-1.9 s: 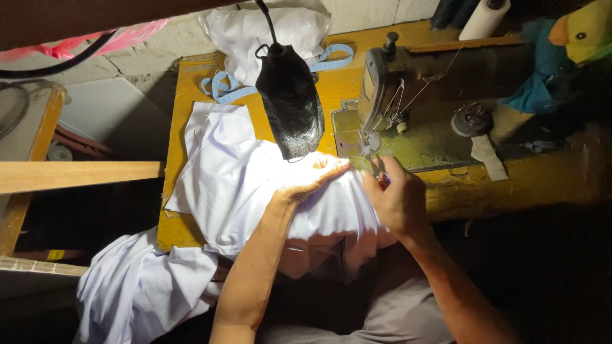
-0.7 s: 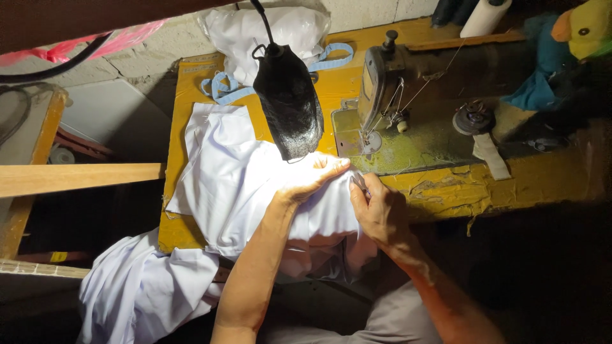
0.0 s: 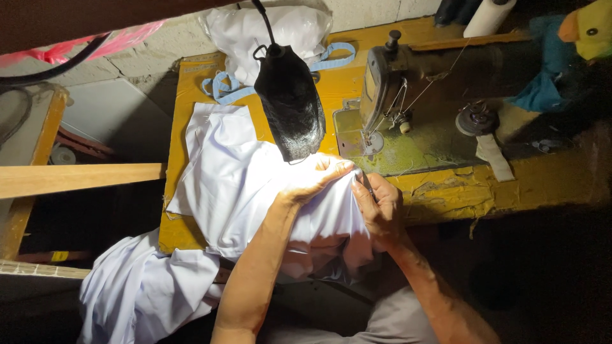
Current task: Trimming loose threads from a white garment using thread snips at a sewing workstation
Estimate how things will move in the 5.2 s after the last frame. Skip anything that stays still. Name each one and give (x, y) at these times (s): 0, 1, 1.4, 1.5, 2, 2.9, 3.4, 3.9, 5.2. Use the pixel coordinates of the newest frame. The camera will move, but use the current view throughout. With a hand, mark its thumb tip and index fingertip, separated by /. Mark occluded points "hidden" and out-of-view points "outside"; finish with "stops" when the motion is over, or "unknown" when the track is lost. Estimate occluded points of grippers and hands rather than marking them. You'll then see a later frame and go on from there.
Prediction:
thread snips: (364, 183) (392, 181) (357, 184) (370, 186) (377, 197) (386, 189) (398, 190) (364, 174) (396, 200)
left hand: (351, 161)/(339, 176) (346, 160)/(337, 173) (350, 163)/(339, 175) (348, 162)/(339, 174) (352, 172)/(345, 177) (346, 169)/(342, 175) (342, 160)/(337, 165) (350, 166)/(343, 165) (338, 155)/(338, 150)
right hand: (357, 181)/(360, 199) (369, 174)/(367, 182) (355, 183)/(357, 181) (358, 186)/(357, 186) (366, 201)/(372, 192) (362, 181)/(366, 180) (374, 191)/(376, 197) (358, 177)/(360, 180) (373, 207)/(378, 206)

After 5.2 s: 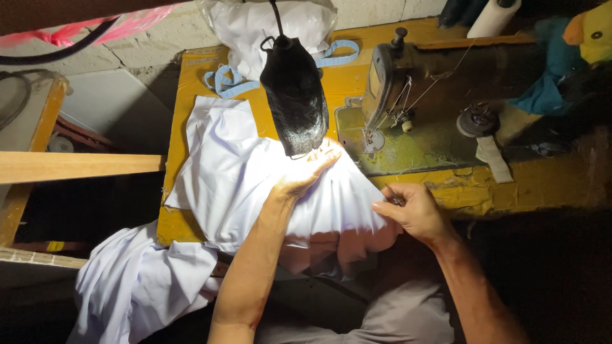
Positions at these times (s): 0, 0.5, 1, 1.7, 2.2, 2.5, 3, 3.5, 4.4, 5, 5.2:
thread snips: (396, 199) (408, 187) (408, 184) (406, 206) (411, 202) (408, 203) (377, 201) (366, 196) stops
left hand: (339, 152)/(339, 147) (355, 175)/(358, 167) (348, 163)/(345, 171) (346, 164)/(342, 171) stops
right hand: (373, 205)/(378, 204) (383, 191)/(384, 195) (387, 180)/(384, 188) (396, 205)/(401, 195) (398, 201)/(402, 192) (392, 198)/(393, 192) (371, 199)/(375, 193) (359, 194)/(364, 190) (360, 191)/(366, 190) stops

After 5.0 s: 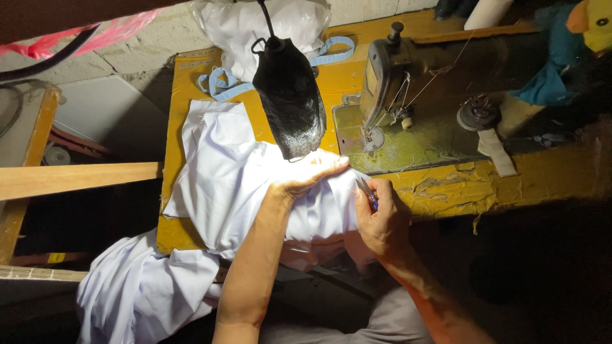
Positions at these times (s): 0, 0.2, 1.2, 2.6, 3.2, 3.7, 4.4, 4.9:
thread snips: (367, 194) (367, 195) (392, 202) (386, 210) (387, 210) (385, 207) (388, 208) (392, 205)
left hand: (344, 158)/(340, 172) (344, 160)/(339, 173) (320, 187)/(324, 180) (372, 198)/(373, 198) (370, 198)/(372, 197) (369, 199)/(371, 199) (369, 199)/(370, 202) (371, 206)/(373, 210)
right hand: (361, 189)/(367, 189) (360, 188)/(365, 189) (384, 191)/(379, 190) (376, 208)/(381, 209) (377, 209)/(382, 210) (379, 205)/(382, 209) (382, 205)/(380, 216) (379, 202)/(379, 203)

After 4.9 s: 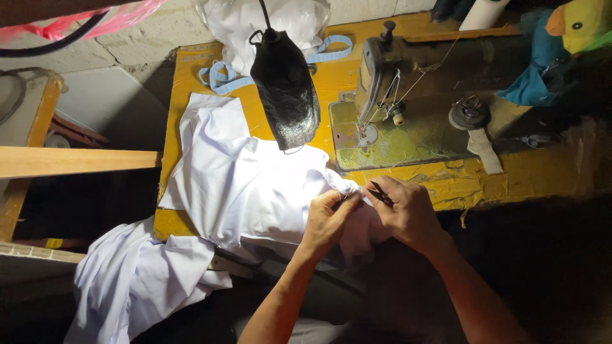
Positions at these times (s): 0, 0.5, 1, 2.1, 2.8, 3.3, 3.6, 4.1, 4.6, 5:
thread snips: (380, 195) (391, 179) (378, 200) (397, 176) (411, 177) (407, 173) (403, 171) (389, 175) (398, 174) (375, 177)
left hand: (360, 195)/(362, 200) (353, 193)/(355, 198) (356, 194)/(358, 197) (360, 200)/(360, 196) (337, 175)/(339, 173) (348, 156)/(345, 166) (355, 151)/(346, 162) (351, 145)/(340, 155) (344, 155)/(336, 163) (340, 157)/(335, 165)
right hand: (367, 192)/(367, 192) (378, 185)/(381, 177) (367, 205)/(369, 197) (373, 175)/(375, 188) (388, 178)/(388, 181) (387, 169)/(388, 181) (377, 166)/(378, 163) (368, 170)/(370, 177) (370, 173)/(372, 179) (356, 172)/(357, 166)

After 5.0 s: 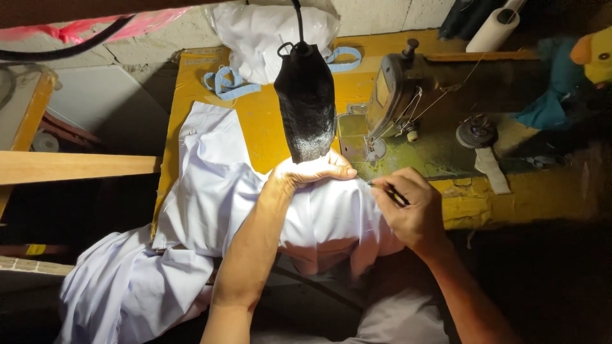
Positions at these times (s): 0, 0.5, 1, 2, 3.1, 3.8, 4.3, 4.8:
thread snips: (392, 194) (395, 189) (396, 190) (394, 187) (362, 190) (366, 192) (382, 189) (379, 191)
left hand: (350, 170)/(344, 177) (353, 168)/(348, 175) (353, 167)/(348, 174) (357, 181)/(352, 186) (357, 176)/(351, 182) stops
right hand: (372, 188)/(373, 183) (372, 182)/(373, 187) (377, 179)/(377, 186) (373, 186)/(373, 189) (360, 188)/(362, 189) (364, 196)/(367, 191) (371, 188)/(372, 189) (371, 189)/(374, 193)

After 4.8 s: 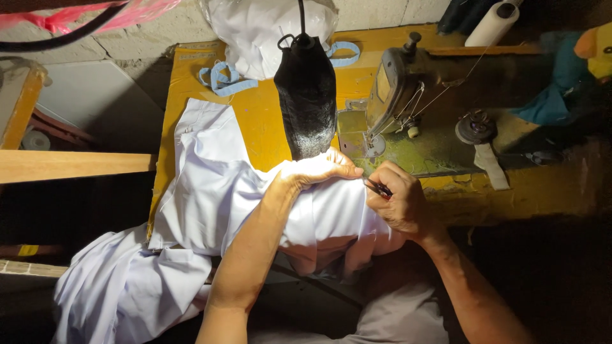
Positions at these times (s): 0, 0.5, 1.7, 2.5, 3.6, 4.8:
white garment: (266, 203) (267, 200) (266, 201) (269, 204) (267, 212) (271, 220)
thread snips: (379, 188) (391, 192) (408, 189) (407, 199) (394, 201) (392, 185)
left hand: (357, 172)/(350, 179) (358, 171)/(352, 178) (358, 171)/(351, 179) (361, 180)/(362, 170) (342, 200)/(335, 189) (322, 199)/(311, 193)
right hand: (370, 186)/(374, 190) (371, 193)/(375, 187) (382, 182)/(382, 183) (394, 197)/(393, 191) (365, 194)/(367, 185) (364, 192)/(370, 203)

